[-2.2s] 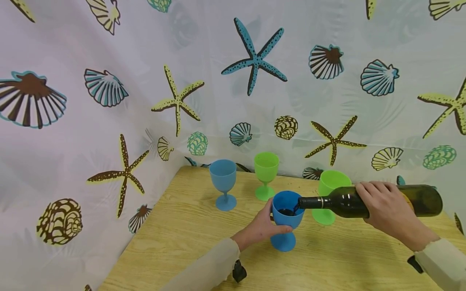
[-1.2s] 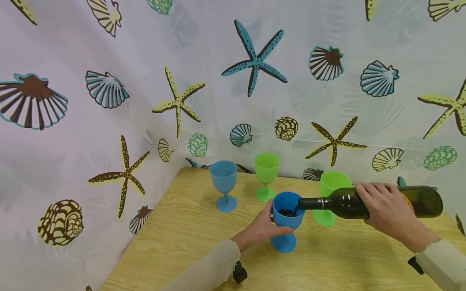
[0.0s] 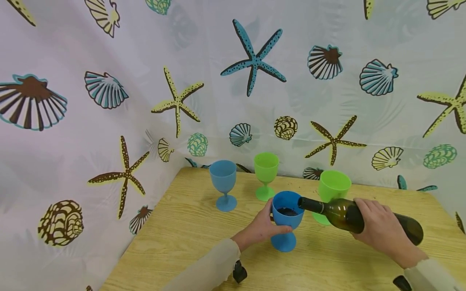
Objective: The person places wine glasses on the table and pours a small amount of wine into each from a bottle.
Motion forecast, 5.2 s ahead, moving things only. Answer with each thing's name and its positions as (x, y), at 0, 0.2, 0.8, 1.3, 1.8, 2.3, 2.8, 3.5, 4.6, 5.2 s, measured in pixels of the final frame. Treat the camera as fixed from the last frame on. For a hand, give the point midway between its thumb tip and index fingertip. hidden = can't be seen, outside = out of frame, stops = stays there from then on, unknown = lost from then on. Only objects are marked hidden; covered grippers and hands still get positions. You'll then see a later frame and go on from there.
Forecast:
dark green wine bottle: (358, 218) (356, 220) (367, 218) (374, 220) (376, 221) stops
dark blue plastic goblet: (287, 220) (287, 220) (288, 219) (291, 210) (293, 198) (295, 191) (298, 187) (299, 182) stops
left hand: (269, 204) (268, 203) (270, 203) (272, 194) (274, 183) (276, 178) (278, 174) (279, 170) (295, 194) (307, 187)
right hand: (328, 209) (326, 210) (336, 203) (343, 205) stops

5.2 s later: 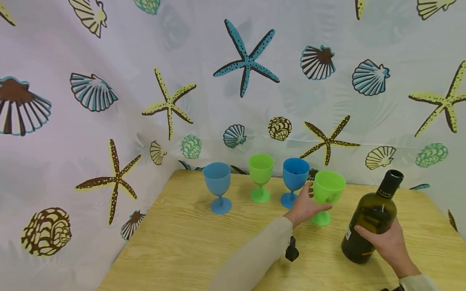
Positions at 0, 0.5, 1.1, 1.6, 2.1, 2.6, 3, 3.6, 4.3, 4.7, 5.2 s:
dark green wine bottle: (373, 221) (374, 221) (375, 221) (375, 221) (369, 220) (363, 218) (358, 217) (358, 221) (365, 218) (367, 215) (368, 214)
green plastic goblet: (325, 197) (326, 197) (323, 204) (315, 215) (303, 221) (295, 225) (293, 226) stops
left hand: (301, 188) (303, 183) (305, 191) (297, 201) (285, 206) (278, 209) (275, 210) stops
right hand: (339, 206) (340, 207) (340, 206) (340, 206) (338, 205) (332, 206) (329, 208) (325, 211) (333, 209) stops

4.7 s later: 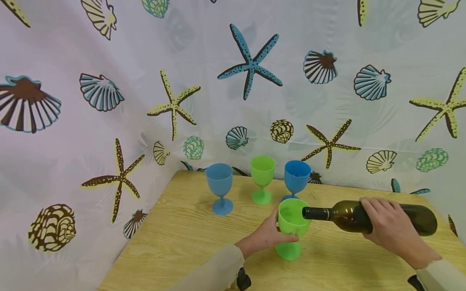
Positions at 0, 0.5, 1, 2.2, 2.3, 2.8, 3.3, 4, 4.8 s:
dark green wine bottle: (368, 217) (369, 216) (369, 214) (372, 211) (372, 211) (372, 210) (371, 210) (370, 208) (369, 206)

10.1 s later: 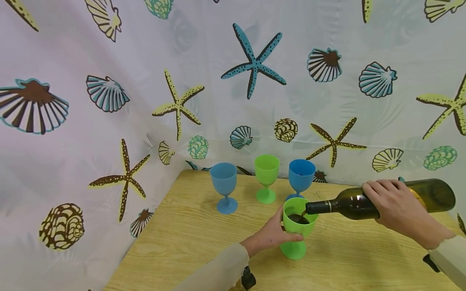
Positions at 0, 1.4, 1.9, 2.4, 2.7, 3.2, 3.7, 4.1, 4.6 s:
dark green wine bottle: (377, 201) hidden (378, 206) (373, 217) (370, 221) (362, 221) (362, 222) (371, 226) (373, 223)

